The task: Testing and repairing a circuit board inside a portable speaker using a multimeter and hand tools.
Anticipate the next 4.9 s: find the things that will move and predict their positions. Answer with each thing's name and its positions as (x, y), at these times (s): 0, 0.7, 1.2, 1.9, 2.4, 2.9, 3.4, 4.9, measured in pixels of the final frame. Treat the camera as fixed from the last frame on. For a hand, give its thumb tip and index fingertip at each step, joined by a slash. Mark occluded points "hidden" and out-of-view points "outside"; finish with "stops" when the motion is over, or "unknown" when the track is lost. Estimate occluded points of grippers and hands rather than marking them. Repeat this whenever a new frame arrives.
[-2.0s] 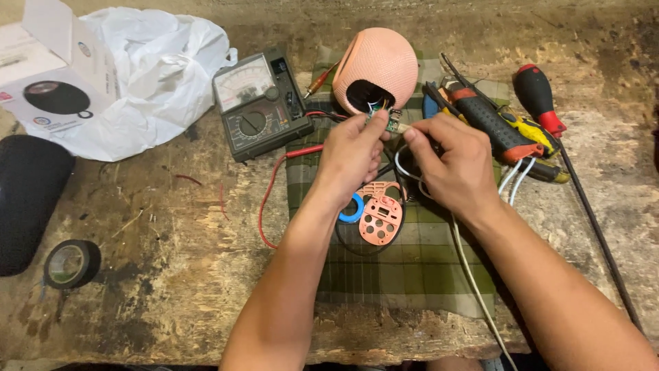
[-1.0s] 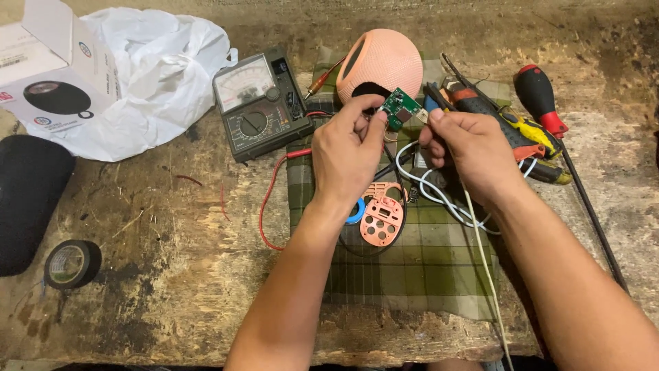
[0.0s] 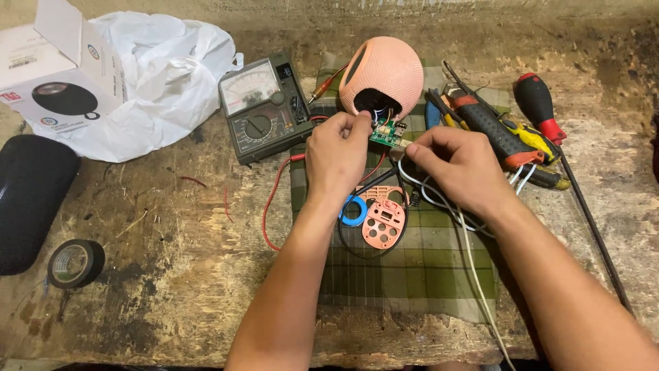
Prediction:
beige USB cable: (471, 258) (469, 258) (468, 259) (446, 248) stops
red multimeter probe: (299, 158) (299, 158) (299, 158) (299, 158) (306, 164) (220, 118) (241, 118) (317, 147)
black multimeter probe: (377, 180) (377, 180) (377, 180) (368, 212) (494, 151) (474, 139) (476, 144) (443, 146)
left hand: (364, 116)/(369, 136) (381, 131)/(381, 141) (380, 129)/(380, 138) (255, 130)/(259, 130) (275, 187)/(296, 160) (246, 127)/(233, 91) (240, 128)/(244, 105) (344, 140)/(337, 131)
right hand: (415, 146)/(409, 152) (417, 145)/(411, 146) (416, 144)/(411, 144) (379, 188)/(374, 179) (471, 129)/(489, 120) (460, 119)/(458, 115) (456, 130)/(452, 121) (428, 134)/(421, 126)

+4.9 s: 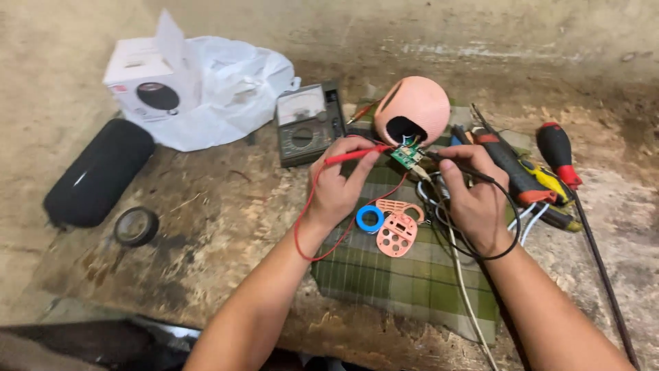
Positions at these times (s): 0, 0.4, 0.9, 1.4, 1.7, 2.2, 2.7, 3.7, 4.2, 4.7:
red multimeter probe: (355, 155) (367, 162) (372, 169) stops
left hand: (377, 155)/(372, 146) (385, 164)/(384, 157) (390, 171)/(389, 165) (391, 174)/(392, 168) (388, 175)/(389, 168) stops
right hand: (450, 160)/(444, 153) (436, 161)/(433, 158) (432, 161)/(430, 158) stops

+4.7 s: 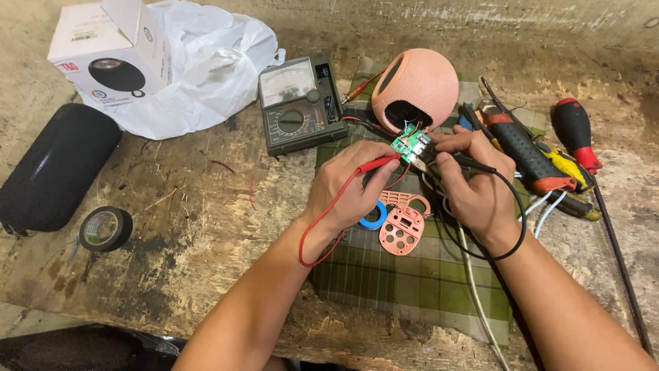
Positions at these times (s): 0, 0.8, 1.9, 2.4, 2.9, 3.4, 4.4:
red multimeter probe: (378, 163) (363, 151) (368, 152) (368, 151) (366, 148) (367, 149) (359, 147)
black multimeter probe: (465, 160) (468, 161) (436, 161) stops
left hand: (394, 164)/(395, 155) (382, 149)/(380, 142) (386, 151)/(384, 143) (386, 151)/(384, 142) (384, 149)/(385, 138) (385, 149)/(386, 139) (378, 144)/(376, 136)
right hand: (443, 150)/(438, 148) (446, 150)/(441, 147) (414, 155)/(413, 144) stops

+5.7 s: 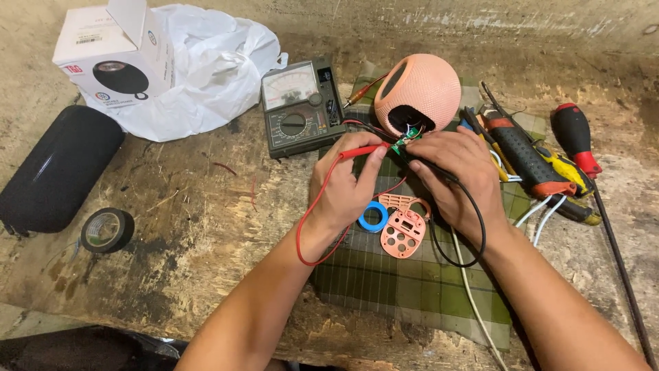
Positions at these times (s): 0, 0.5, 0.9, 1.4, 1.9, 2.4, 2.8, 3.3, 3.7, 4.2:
green circuit board: (405, 142) (406, 146) (406, 144) (405, 141) (405, 141) (410, 148) (418, 147) stops
black multimeter probe: (432, 166) (436, 166) (435, 166) (434, 165) (434, 165) (449, 163) (476, 158) (496, 152) (497, 148) (455, 148)
right hand: (412, 162)/(407, 150) (415, 161)/(411, 148) (413, 162)/(408, 149) (411, 162)/(406, 150) (411, 161)/(406, 151) (427, 155)/(422, 142) (456, 144)/(445, 139) (473, 139)/(465, 137) (481, 135)/(472, 145) (437, 163)/(437, 134)

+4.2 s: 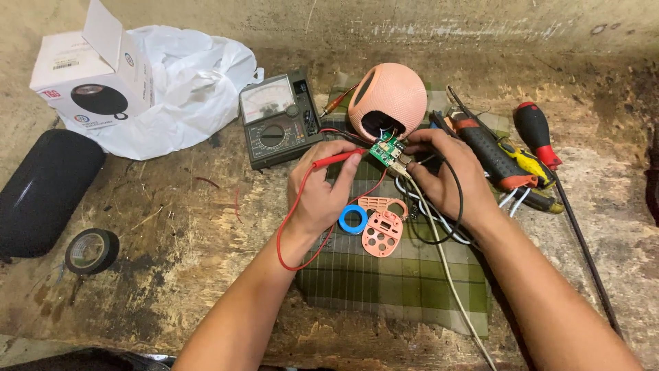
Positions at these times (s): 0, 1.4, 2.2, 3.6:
black multimeter probe: (424, 149) (444, 157) (438, 157) (453, 147)
right hand: (409, 164)/(406, 138) (421, 155)/(418, 148) (419, 152)/(413, 148) (434, 135)/(423, 132)

